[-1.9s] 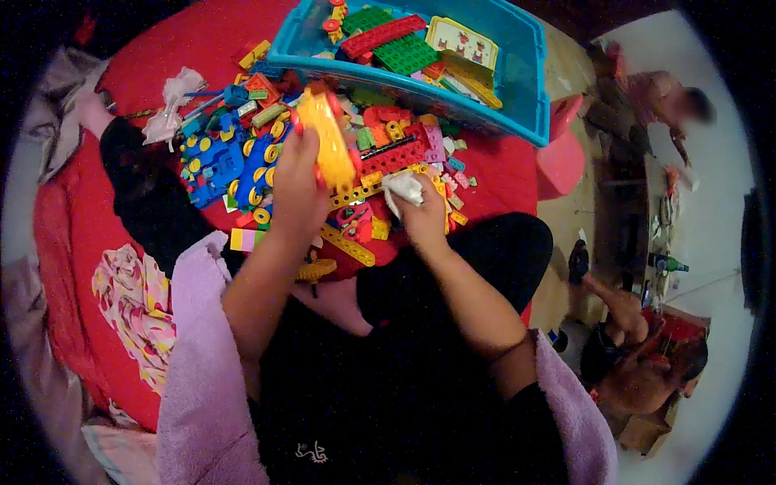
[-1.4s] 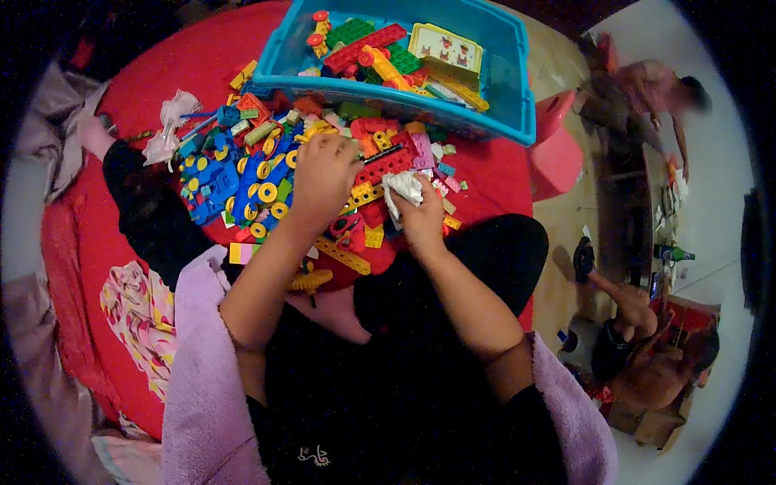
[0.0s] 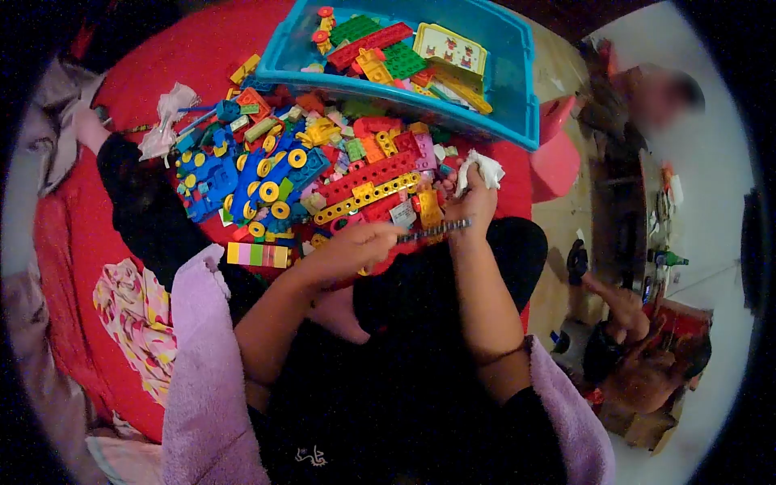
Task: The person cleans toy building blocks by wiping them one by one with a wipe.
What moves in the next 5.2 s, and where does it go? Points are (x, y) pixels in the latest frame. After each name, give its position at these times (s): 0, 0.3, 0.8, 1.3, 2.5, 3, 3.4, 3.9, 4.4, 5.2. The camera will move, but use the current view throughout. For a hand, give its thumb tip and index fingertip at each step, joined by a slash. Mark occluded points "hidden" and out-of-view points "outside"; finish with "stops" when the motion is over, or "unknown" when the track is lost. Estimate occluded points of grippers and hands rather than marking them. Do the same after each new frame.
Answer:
crumpled white wipe: (481, 169) (467, 169) (463, 166) (455, 169) (411, 186) (409, 186) (374, 225) (372, 226) (381, 211) (347, 266)
long red perforated block: (367, 177) (367, 177) (381, 171) (376, 171) (372, 209) (373, 208) (366, 201) (357, 208) (358, 214) (350, 205)
thin black toy strip: (432, 230) (435, 61) (396, 61) stops
left hand: (395, 244)/(413, 246) (397, 92)/(386, 74) (346, 195)/(350, 171) (354, 205)/(342, 183) (371, 233)/(369, 196) (368, 230)/(368, 197) (357, 222)/(357, 200) (323, 201)/(359, 194) (315, 200)/(363, 196) (306, 193)/(348, 189)
right hand: (469, 164)/(464, 161) (458, 162)/(456, 156) (456, 163)/(456, 157) (444, 165)/(440, 164) (408, 191)/(410, 172) (404, 184)/(410, 171) (371, 222)/(370, 207) (370, 225)/(369, 209) (376, 213)/(380, 199) (346, 268)/(339, 248)

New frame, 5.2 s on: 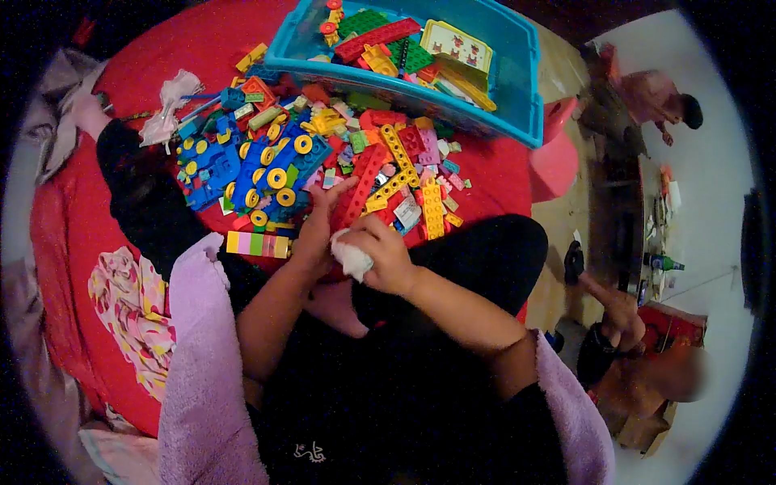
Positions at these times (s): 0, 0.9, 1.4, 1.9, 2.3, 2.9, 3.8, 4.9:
crumpled white wipe: (350, 257) (351, 264) (420, 176) (357, 253) (426, 168) (416, 182) stops
long red perforated block: (358, 194) (362, 196) (376, 219) (369, 198) (381, 212) stops
left hand: (311, 182)/(353, 180) (324, 181)/(357, 181) (360, 206)/(378, 200) (349, 193)/(366, 186) (374, 220)/(378, 196) (380, 223)/(370, 193) (382, 226)/(376, 195) (367, 215)/(381, 194)
right hand: (348, 259)/(343, 239) (352, 266)/(341, 247) (412, 181)/(421, 167) (357, 257)/(347, 235) (415, 171)/(421, 159) (409, 188)/(416, 168) (402, 178)/(409, 164) (400, 177)/(414, 161)

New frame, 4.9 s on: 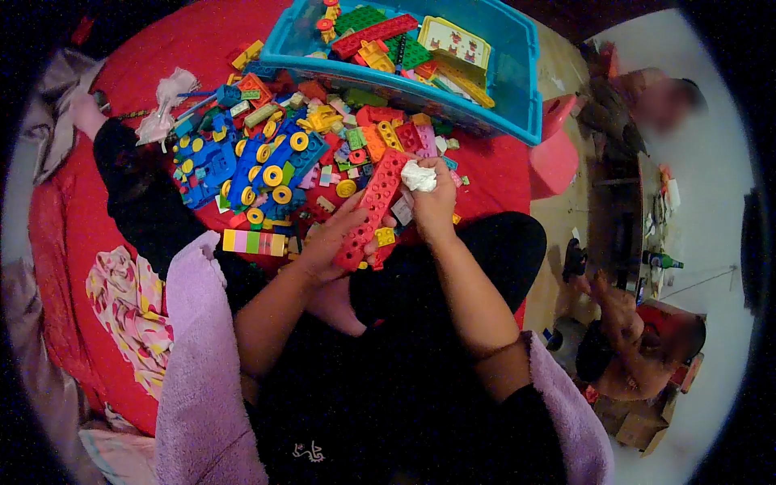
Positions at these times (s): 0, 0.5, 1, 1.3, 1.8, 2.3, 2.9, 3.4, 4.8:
crumpled white wipe: (418, 177) (404, 184) (414, 176) (391, 191) (401, 186) (378, 198) (369, 223) (369, 220) (357, 231)
long red perforated block: (372, 209) (367, 206) (365, 198) (366, 201) (362, 192) (361, 199) (357, 192) (352, 195) (337, 184)
left hand: (363, 212)/(377, 190) (374, 219)/(368, 190) (365, 205)/(366, 182) (369, 211)/(358, 186) (346, 191)/(355, 180) (346, 195)/(363, 188) (346, 195)/(343, 183) (340, 193)/(353, 182) (323, 184)/(328, 173)
right hand: (397, 174)/(411, 158) (383, 185)/(395, 174) (394, 178)/(406, 162) (371, 197)/(382, 180) (384, 187)/(398, 156) (373, 206)/(377, 190) (372, 224)/(365, 204) (371, 218)/(365, 201) (361, 234)/(351, 215)

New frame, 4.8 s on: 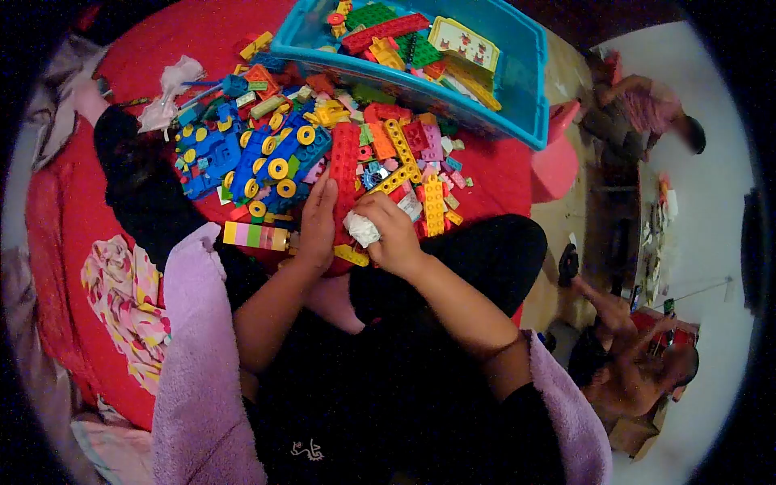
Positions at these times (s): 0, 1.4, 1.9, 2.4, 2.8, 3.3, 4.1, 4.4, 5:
crumpled white wipe: (361, 228) (357, 242) (393, 203) (417, 184) (407, 192) (378, 218) (349, 266) (355, 259) (385, 213)
long red perforated block: (343, 179) (336, 178) (374, 203) (381, 210) (375, 210) (365, 200) (352, 188) (358, 181) (371, 201)
left hand: (329, 179)/(334, 168) (319, 177)/(336, 167) (361, 196)/(365, 188) (373, 206)/(379, 194) (370, 206)/(379, 194) (354, 194)/(364, 192) (335, 183)/(350, 181) (340, 180)/(355, 179) (356, 193)/(370, 190)
right hand: (365, 231)/(357, 212) (365, 248)/(351, 237) (396, 203)/(391, 191) (416, 179)/(423, 169) (414, 186)/(415, 179) (380, 212)/(384, 205) (366, 265)/(350, 253) (365, 256)/(355, 242) (383, 210)/(390, 201)

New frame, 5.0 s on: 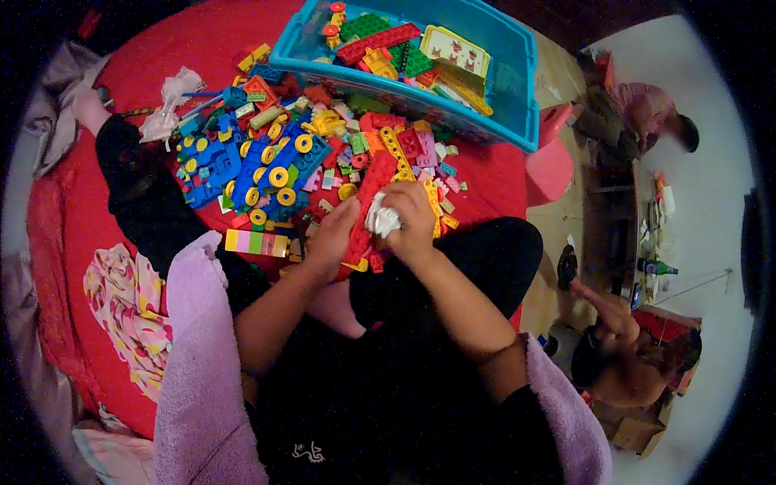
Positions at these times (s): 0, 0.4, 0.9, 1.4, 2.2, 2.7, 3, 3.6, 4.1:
crumpled white wipe: (382, 217) (431, 179) (407, 187) (355, 252) (369, 230) (425, 173) (424, 173) (413, 181) (351, 264)
long red perforated block: (369, 206) (386, 224) (373, 218) (340, 192) (365, 200) (384, 219) (377, 215) (375, 220) (348, 198)
left hand: (354, 199)/(367, 196) (371, 216)/(381, 208) (358, 205)/(378, 197) (320, 187)/(335, 182) (353, 199)/(364, 191) (380, 219)/(381, 206) (371, 216)/(376, 203) (361, 204)/(378, 206) (333, 188)/(347, 185)
right hand: (380, 215)/(386, 205) (426, 175)/(432, 167) (401, 191)/(410, 175) (357, 252)/(351, 236) (364, 227)/(365, 211) (418, 173)/(428, 162) (416, 177)/(415, 158) (408, 183)/(413, 166) (355, 269)/(344, 252)

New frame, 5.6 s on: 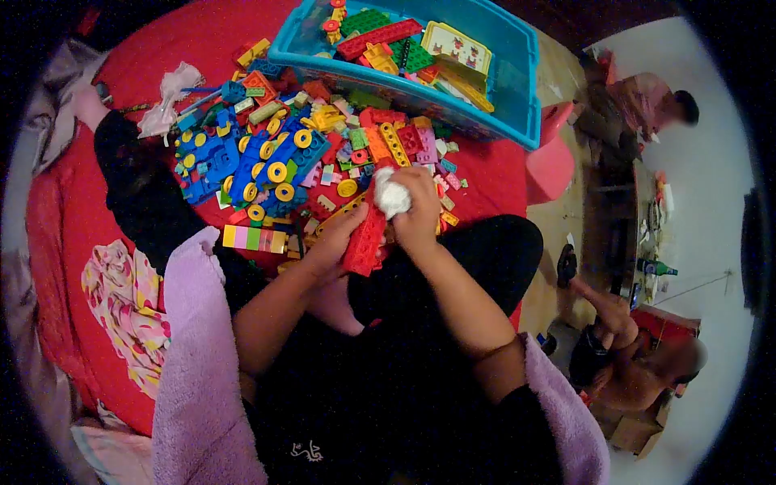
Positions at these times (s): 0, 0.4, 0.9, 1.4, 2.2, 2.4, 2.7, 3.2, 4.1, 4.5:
crumpled white wipe: (390, 195) (351, 252) (378, 210) (356, 250) (410, 182) (435, 165) (371, 220) (394, 198) (465, 163) (447, 161)
long red perforated block: (371, 222) (361, 198) (365, 224) (363, 190) (376, 226) (372, 217) (350, 206) (369, 231) (396, 72) (396, 72)
long yellow perforated beam: (350, 207) (350, 207) (350, 207) (350, 207) (350, 207) (350, 207) (350, 207) (350, 207) (375, 191) (378, 193)
left hand: (366, 207)/(382, 213) (340, 190)/(356, 186) (361, 200)/(378, 195) (341, 181)/(362, 174) (372, 209)/(382, 203) (360, 201)/(382, 209) (339, 191)/(362, 196) (369, 208)/(377, 212) (371, 213)/(364, 187) (369, 200)/(364, 196)
right hand: (392, 195)/(393, 180) (352, 254)/(344, 236) (377, 210)/(379, 194) (356, 255)/(348, 237) (405, 183)/(412, 169) (422, 169)/(431, 158) (367, 221)/(367, 204) (388, 200)/(393, 181) (458, 159)/(465, 149) (437, 164)/(449, 151)

